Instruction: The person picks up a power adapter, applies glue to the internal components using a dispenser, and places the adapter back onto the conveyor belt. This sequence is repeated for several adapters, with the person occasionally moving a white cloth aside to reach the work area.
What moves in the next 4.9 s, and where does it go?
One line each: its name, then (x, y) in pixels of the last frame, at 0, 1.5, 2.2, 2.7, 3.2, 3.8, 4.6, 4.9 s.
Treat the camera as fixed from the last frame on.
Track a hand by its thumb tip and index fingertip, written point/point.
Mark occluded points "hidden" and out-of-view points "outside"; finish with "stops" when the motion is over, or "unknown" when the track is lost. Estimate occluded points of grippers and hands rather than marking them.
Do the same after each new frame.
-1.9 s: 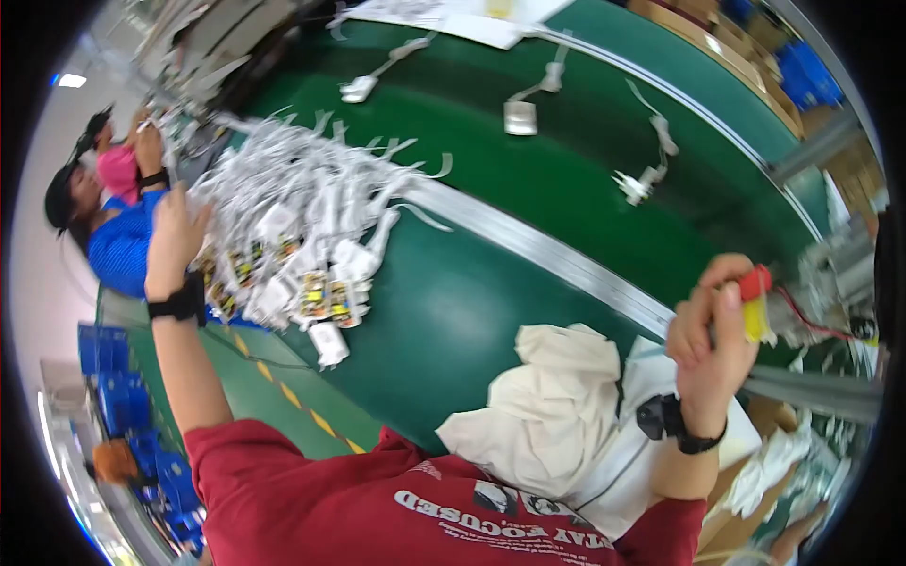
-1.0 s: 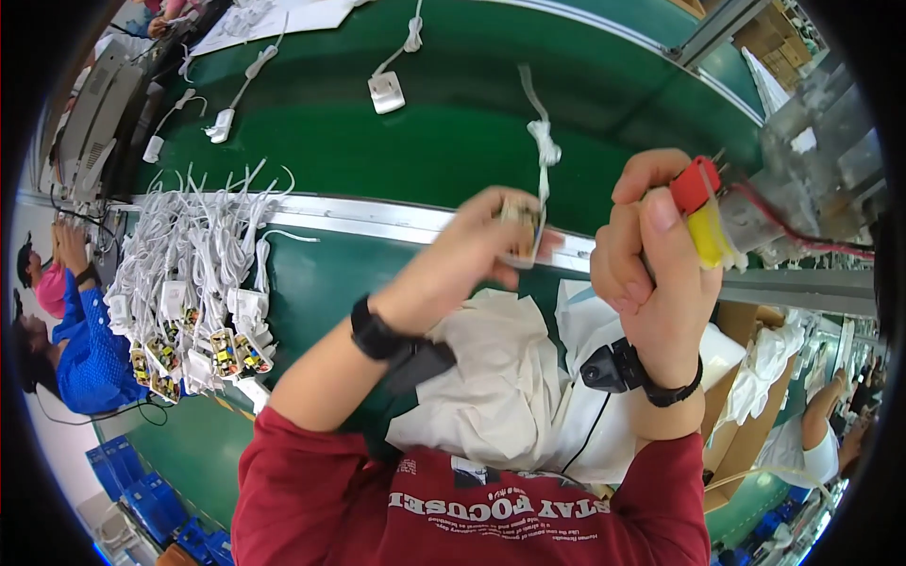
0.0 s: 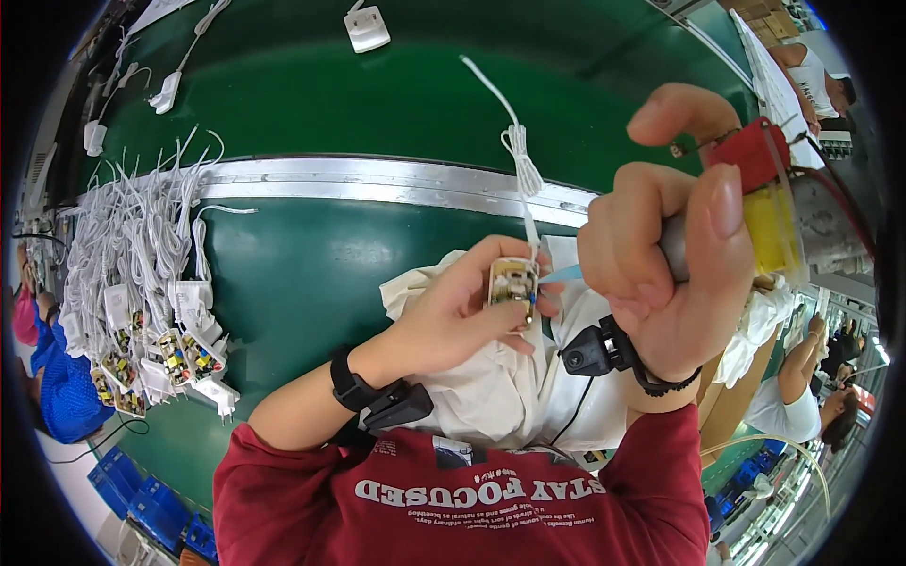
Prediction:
glue dispenser with red switch and blue nozzle: (762, 229) (766, 256) (759, 228) (770, 198) (768, 207) (764, 245) (747, 263) (771, 253)
white power adapter with cord: (512, 290) (546, 234) (633, 119) stops
white power adapter with cord: (367, 30) (367, 30) (479, 32) (552, 275) (547, 237) (511, 234) (487, 240) (501, 248)
left hand: (523, 311)/(545, 259) (555, 240)/(574, 189) (507, 57)/(467, 20) (545, 293)/(561, 244) (551, 303)/(569, 251) (530, 266)/(551, 221) (539, 264)/(561, 227) (540, 260)/(558, 226)
right hand: (725, 169)/(660, 172) (732, 220)/(641, 169) (717, 179)/(655, 143) (756, 126)/(679, 114) (754, 138)/(681, 149) (759, 201)/(672, 176) (756, 250)/(656, 180) (777, 224)/(674, 160)

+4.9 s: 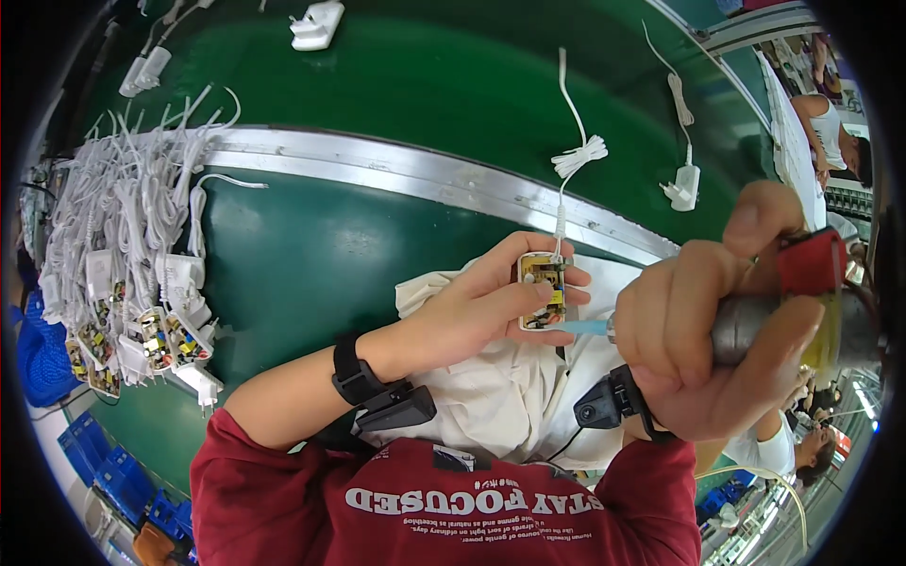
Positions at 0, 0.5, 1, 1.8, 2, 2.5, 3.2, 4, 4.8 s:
glue dispenser with red switch and blue nozzle: (813, 334) (790, 307) (810, 277) (806, 284) (818, 296) (809, 329) (789, 349) (771, 300) (772, 280)
white power adapter with cord: (541, 291) (628, 155) (628, 155) (628, 155) (628, 155) (628, 155) (628, 155) hidden hidden
white power adapter with cord: (317, 25) (317, 25) (549, 282) (561, 316) (554, 308) (537, 291) (544, 294) (616, 130) (616, 130)
white power adapter with cord: (153, 68) (153, 68) (153, 68) (153, 68) (153, 68) (153, 68) (153, 68) (153, 68) (430, 100)
left hand: (550, 287)/(571, 252) (510, 34)/outside (537, 250)/(551, 222) (546, 340)/(572, 281) (540, 322)/(563, 274) (527, 290)/(552, 251) (535, 274)/(564, 246) (542, 102)/(520, 60) (435, 100)/(418, 81)
right hand: (823, 306)/(733, 216) (764, 265)/(694, 201) (804, 205)/(734, 181) (788, 227)/(722, 221) (803, 253)/(729, 227) (789, 295)/(714, 240) (775, 330)/(700, 230) (753, 251)/(686, 196) (747, 216)/(689, 183)

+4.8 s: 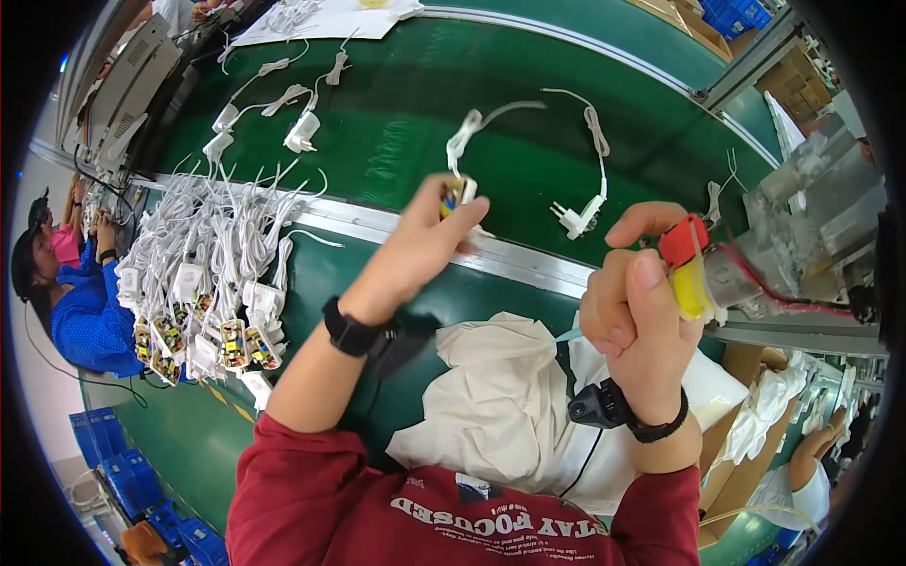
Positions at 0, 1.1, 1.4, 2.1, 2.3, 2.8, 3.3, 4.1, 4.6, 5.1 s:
glue dispenser with red switch and blue nozzle: (688, 287) (725, 265) (727, 265) (703, 281) (705, 282) (697, 301) (680, 305) (670, 318) (686, 301) (672, 296)
white power adapter with cord: (457, 198) (517, 303) (517, 310) (535, 341) (534, 342) (521, 321) (514, 319) (523, 326) (571, 269) (613, 214)
white power adapter with cord: (302, 132) (302, 132) (302, 132) (302, 132) (302, 132) (302, 132) (302, 132) (302, 132) (302, 132) (384, 187)
left hand: (469, 193)/(458, 177) (506, 287)/(544, 273) (534, 320)/(551, 287) (546, 370)/(569, 324) (546, 373)/(569, 326) (534, 338)/(554, 305) (531, 332)/(553, 302) (531, 324)/(563, 305) (617, 225)/(616, 186) (465, 166)/(460, 147)
right hand: (642, 244)/(617, 233) (697, 208)/(651, 201) (702, 210)/(652, 202) (694, 218)/(646, 234) (690, 224)/(647, 244) (675, 256)/(626, 250) (653, 276)/(619, 268) (644, 294)/(615, 278) (666, 256)/(612, 244) (625, 262)/(601, 244)

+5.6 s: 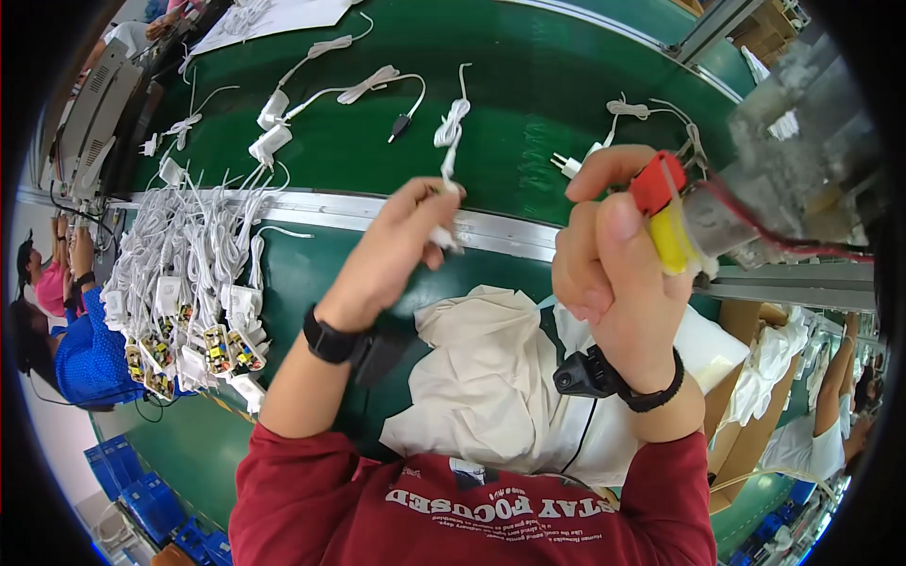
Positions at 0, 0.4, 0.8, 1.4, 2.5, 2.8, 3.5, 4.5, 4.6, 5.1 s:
glue dispenser with red switch and blue nozzle: (668, 238) (681, 227) (666, 243) (677, 251) (655, 279) (652, 282) (649, 282) (650, 271) (655, 268) (702, 228)
white power adapter with cord: (444, 229) (504, 321) (493, 318) (490, 312) (467, 308) (470, 308) (485, 312) (587, 170) stops
white power adapter with black-tipped cord: (270, 143) (270, 143) (270, 143) (270, 143) (270, 143) (270, 143) (270, 143) (404, 157) (415, 158) (481, 319)
left hand: (461, 204)/(453, 194) (531, 335)/(546, 295) (530, 344)/(548, 298) (519, 326)/(538, 289) (505, 304)/(525, 273) (503, 296)/(530, 270) (506, 295)/(536, 273) (398, 154)/(395, 132) (417, 153)/(408, 128) (513, 315)/(517, 291)
right hand: (603, 203)/(581, 194) (623, 183)/(595, 175) (623, 189)/(605, 217) (637, 199)/(585, 198) (608, 227)/(585, 240) (600, 250)/(571, 219) (612, 257)/(570, 220) (591, 230)/(565, 215) (600, 222)/(569, 212) (650, 179)/(610, 173)

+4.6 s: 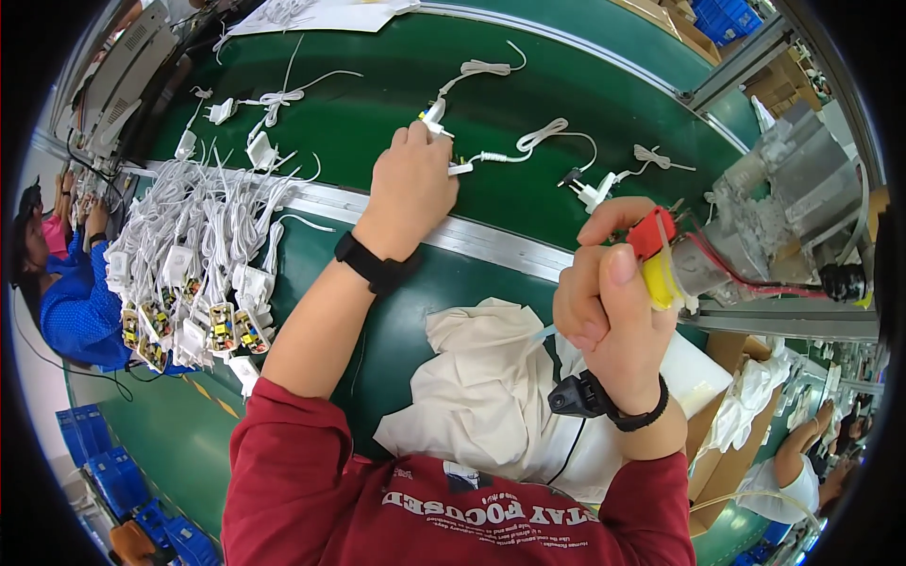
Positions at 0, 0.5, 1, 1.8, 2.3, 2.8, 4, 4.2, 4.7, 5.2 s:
glue dispenser with red switch and blue nozzle: (658, 279) (697, 250) (672, 259) (661, 285) (658, 285) (641, 300) (649, 294) (644, 292) (655, 283) (684, 248)
white power adapter with black-tipped cord: (453, 170) (501, 320) (516, 332) (499, 314) (498, 314) hidden hidden (616, 200) stops
white power adapter with cord: (433, 119) (433, 119) (433, 119) (433, 119) (433, 119) (433, 119) (433, 119) (454, 151) (504, 233) (519, 325)
left hand: (445, 167)/(440, 143) (521, 325)/(523, 305) (526, 359)/(547, 316) (513, 327)/(532, 294) (512, 320)/(533, 293) unknown
right hand: (620, 237)/(591, 230) (659, 208)/(626, 202) (648, 210)/(613, 227) (639, 253)/(604, 255) (627, 262)/(601, 262) (605, 283)/(589, 274) (602, 264)/(586, 252) (593, 263)/(578, 252) (613, 249)/(593, 240) (657, 198)/(621, 210)

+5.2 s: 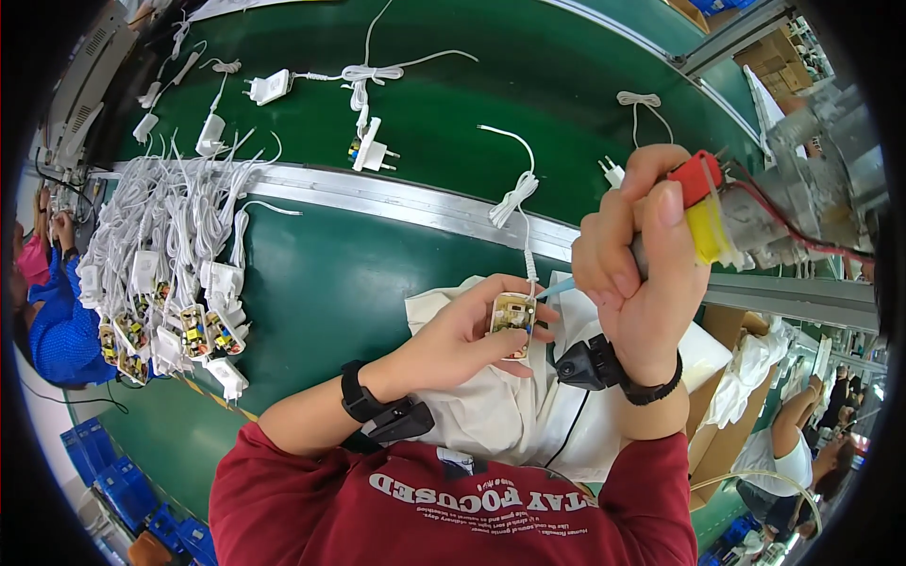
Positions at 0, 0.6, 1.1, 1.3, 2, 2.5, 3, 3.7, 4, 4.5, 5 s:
glue dispenser with red switch and blue nozzle: (705, 232) (694, 246) (681, 281) (676, 282) (665, 298) (686, 286) (675, 268) (673, 264) (685, 260) (694, 253) (703, 246)
white power adapter with cord: (511, 323) (505, 313) (473, 295) (471, 296) (478, 299) (546, 242) hidden hidden hidden hidden hidden
white power adapter with cord: (369, 147) (369, 147) (369, 147) (369, 147) (369, 147) (369, 147) (369, 147) (369, 147) (539, 166) (507, 246) (525, 267)
white power adapter with cord: (269, 86) (269, 86) (269, 86) (269, 86) (269, 86) (269, 86) (357, 82) (394, 65) stops
left hand: (526, 334)/(542, 290) (521, 341)/(542, 296) (507, 302)/(523, 267) (505, 300)/(523, 267) (504, 293)/(533, 267) (555, 257)/(573, 216) (535, 102)/(546, 89) (539, 154)/(495, 120) (527, 168)/(501, 129) (488, 189)/(490, 179) (511, 273)/(522, 218)
right hand: (676, 171)/(628, 182) (648, 196)/(612, 188) (644, 230)/(611, 242) (637, 239)/(605, 243) (618, 281)/(591, 253) (649, 256)/(599, 226) (629, 230)/(592, 209) (630, 225)/(596, 213) (645, 206)/(607, 201) (653, 202)/(617, 197) (666, 192)/(624, 190)

